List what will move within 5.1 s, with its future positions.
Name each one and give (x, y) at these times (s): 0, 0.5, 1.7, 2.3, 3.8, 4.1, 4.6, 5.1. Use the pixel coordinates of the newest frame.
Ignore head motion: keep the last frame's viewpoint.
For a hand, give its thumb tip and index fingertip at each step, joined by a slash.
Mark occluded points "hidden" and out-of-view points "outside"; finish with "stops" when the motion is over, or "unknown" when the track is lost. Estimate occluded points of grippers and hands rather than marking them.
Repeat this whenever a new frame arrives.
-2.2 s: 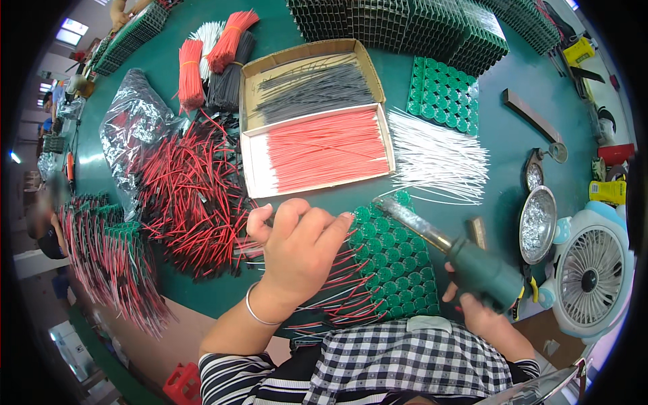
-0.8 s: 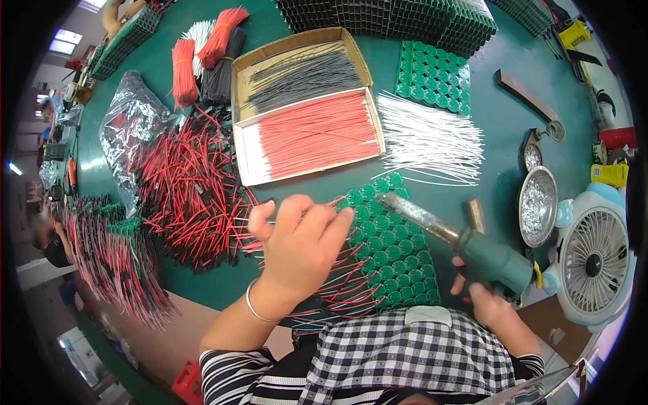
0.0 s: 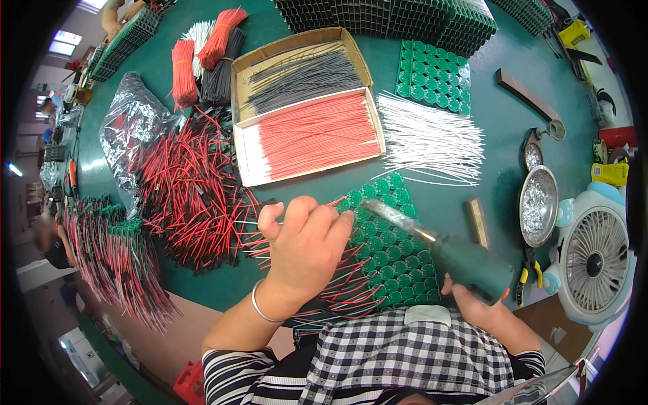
green soldering gun: (458, 257) (470, 260) (468, 267) (452, 269) (468, 276) (462, 280) (449, 277) (458, 275)
small bunch of red wires: (259, 245) (259, 248) (265, 261) (271, 261) (281, 278) (286, 279) stops
left hand: (336, 224)/(345, 218) (339, 235)/(348, 228) (344, 241)/(352, 235) (348, 241)/(354, 235) (357, 246)/(357, 249) (359, 260)/(365, 252) (362, 258)/(365, 252) (361, 255)/(363, 249)
right hand: (454, 288)/(443, 268) (466, 291)/(453, 267) (463, 296)/(452, 272) (445, 302)/(444, 282) (460, 307)/(452, 281) (458, 308)/(450, 283) (444, 307)/(443, 290) (454, 303)/(450, 277)

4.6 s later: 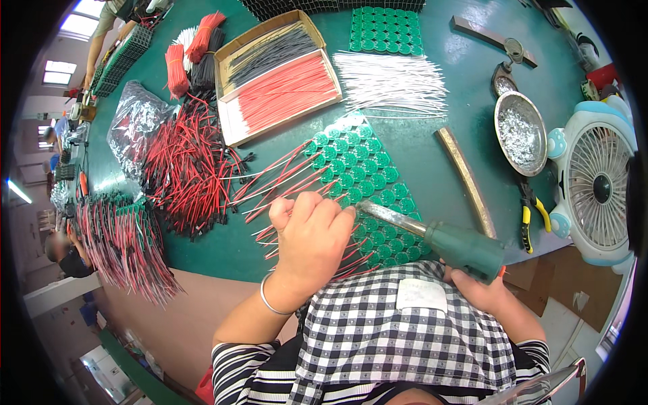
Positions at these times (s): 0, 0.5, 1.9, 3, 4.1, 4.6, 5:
green soldering gun: (451, 243) (460, 239) (476, 253) (490, 217) (500, 210) (502, 201) (502, 195)
small bunch of red wires: hidden hidden hidden hidden (301, 70) (161, 178) (174, 171)
left hand: (347, 221)/(348, 213) (345, 217)/(347, 211) (352, 224)/(352, 221) (352, 222)/(351, 221) (300, 72)/(301, 71) (221, 167)/(221, 160) (223, 176)/(221, 176)
right hand: (448, 278)/(445, 257) (458, 272)/(450, 241) (464, 285)/(459, 256) (487, 249)/(478, 223) (492, 247)/(482, 212) (492, 236)/(482, 203) (495, 232)/(484, 201)

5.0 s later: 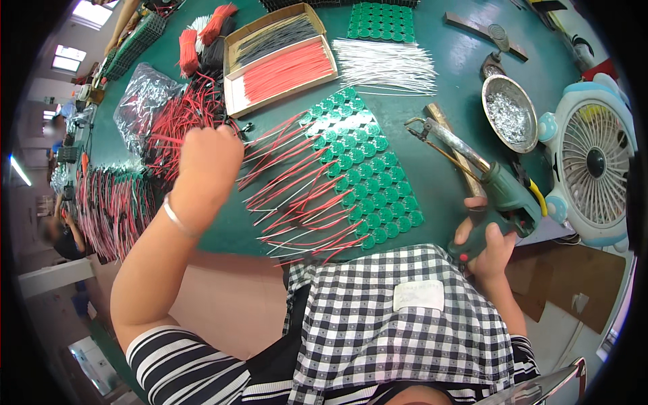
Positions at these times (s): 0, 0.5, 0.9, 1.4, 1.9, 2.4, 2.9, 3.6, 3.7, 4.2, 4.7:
green soldering gun: (500, 185) (471, 261) (458, 259) (453, 254) (480, 252) (469, 259) (460, 257) (479, 252) (476, 256) (465, 261) (476, 254)
small bunch of red wires: (174, 143) (276, 235) (279, 237) (280, 236) (279, 234) (279, 237) (284, 240) (282, 239) (282, 243) (287, 247) (287, 247)
left hand: (221, 154)/(218, 154) (346, 218)/(355, 209) (349, 218)/(357, 211) (349, 216)/(358, 207) (347, 215)/(357, 206) (353, 229)/(361, 219) (355, 225)/(363, 219) (351, 223)/(361, 215) (351, 228)/(362, 218) (360, 238)/(365, 225) (359, 236)/(365, 225)
right hand: (494, 222)/(482, 194) (453, 265)/(454, 245) (446, 273)/(443, 261) (443, 270)/(441, 262) (459, 277)/(457, 262) (454, 288)/(458, 258) (450, 282)/(452, 258) (468, 283)/(461, 255) (465, 285)/(462, 255) (453, 285)/(457, 262) (456, 282)/(459, 258)

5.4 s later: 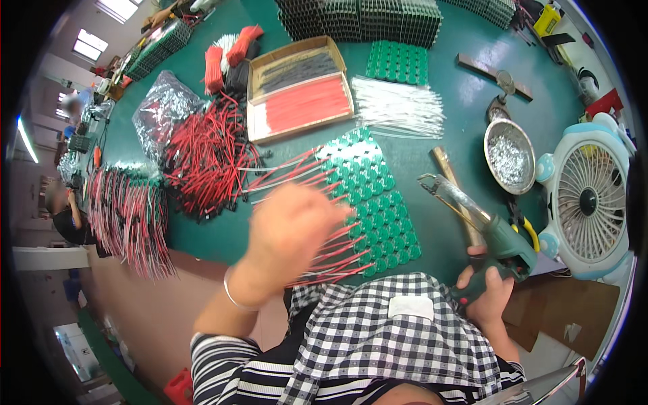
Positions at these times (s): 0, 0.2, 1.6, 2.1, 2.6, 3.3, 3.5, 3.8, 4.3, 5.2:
green soldering gun: (499, 238) (510, 235) (504, 210) (430, 121) (506, 135) (463, 234) (454, 238) (450, 247) (462, 251) (456, 269)
small bunch of black wires: hidden hidden (316, 63) (287, 94) (244, 147) (242, 202) (242, 208) (243, 209) (242, 213) (247, 227)
left hand: (333, 218)/(337, 212) (324, 100)/(327, 96) (313, 58)/(315, 56) (413, 244)/(416, 237) (317, 162)/(327, 156) (320, 192)/(327, 187) (320, 195)/(329, 190) (322, 198)/(330, 191) (321, 204)/(329, 196) (329, 218)/(337, 213)
right hand: (490, 269)/(486, 242) (501, 262)/(497, 238) (497, 237)/(493, 214) (421, 174)/(441, 134) (510, 194)/(510, 155) (450, 268)/(441, 243) (444, 277)/(438, 242) (444, 285)/(437, 252) (439, 289)/(432, 265) (453, 295)/(445, 270)

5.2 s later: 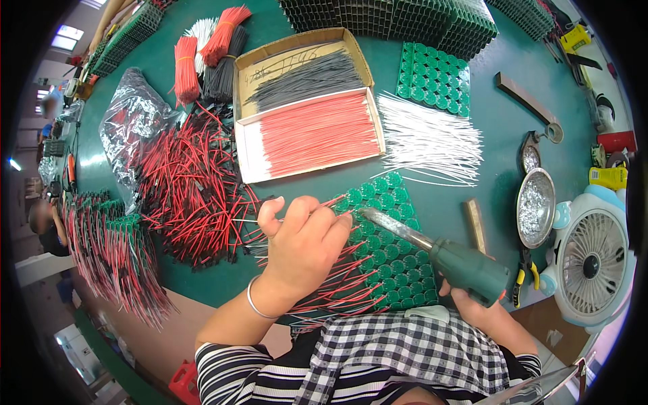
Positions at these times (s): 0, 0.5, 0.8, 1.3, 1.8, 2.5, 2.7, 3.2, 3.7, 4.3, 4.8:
green soldering gun: (455, 262) (455, 262) (474, 256) (463, 266) (457, 264) (479, 265) (468, 269) (459, 267) (481, 263) (463, 271) (461, 270)
small bunch of black wires: (259, 248) (261, 250) (259, 246) (269, 259) (271, 258) (273, 265) (279, 269) (280, 268) (279, 266) (286, 274) (287, 273)
left hand: (337, 225)/(345, 221) (339, 226)/(347, 220) (338, 222)/(346, 218) (344, 236)/(353, 231) (347, 235)/(356, 228) (347, 236)/(356, 232) (352, 243)/(361, 240) (353, 241)/(362, 236) (353, 236)/(362, 232) (358, 248)/(367, 245) (358, 246)/(367, 242)
right hand: (452, 286)/(444, 263) (445, 293)/(441, 274) (464, 282)/(458, 258) (454, 293)/(448, 281) (447, 295)/(446, 276) (471, 294)/(463, 264) (462, 296)/(454, 274) (451, 297)/(448, 282) (470, 292)/(464, 262) (454, 299)/(453, 286) (453, 296)/(452, 283)

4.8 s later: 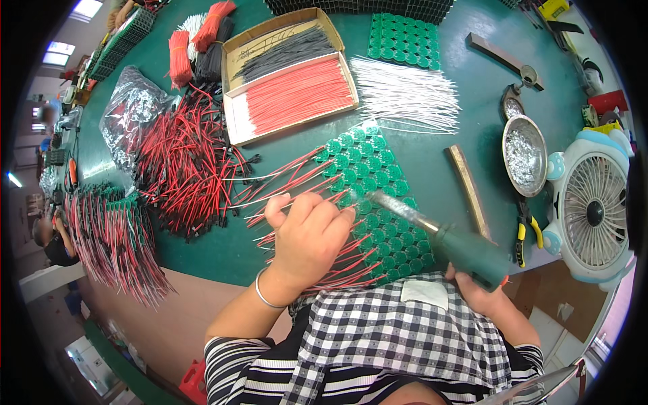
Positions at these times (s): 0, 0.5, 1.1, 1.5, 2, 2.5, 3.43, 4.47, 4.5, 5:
green soldering gun: (456, 248) (450, 247) (437, 236) (510, 217) (523, 225) (452, 241) (453, 248) (447, 252) (447, 252) (463, 250)
small bunch of black wires: (267, 245) (262, 230) (266, 227) (267, 229) (269, 231) (271, 234) (273, 232) (277, 241) stops
left hand: (341, 218)/(349, 214) (331, 206)/(340, 202) (332, 203)/(341, 197) (331, 200)/(336, 194) (319, 189)/(322, 187) (335, 208)/(342, 204) (339, 209)/(345, 205) (342, 221)/(350, 215) stops
right hand: (448, 277)/(446, 262) (446, 277)/(438, 245) (426, 268)/(428, 250) (495, 244)/(500, 218) (494, 240)/(502, 220) (435, 270)/(435, 240) (431, 272)/(428, 255) (433, 277)/(431, 262) (433, 277)/(430, 262) (436, 274)/(435, 256)

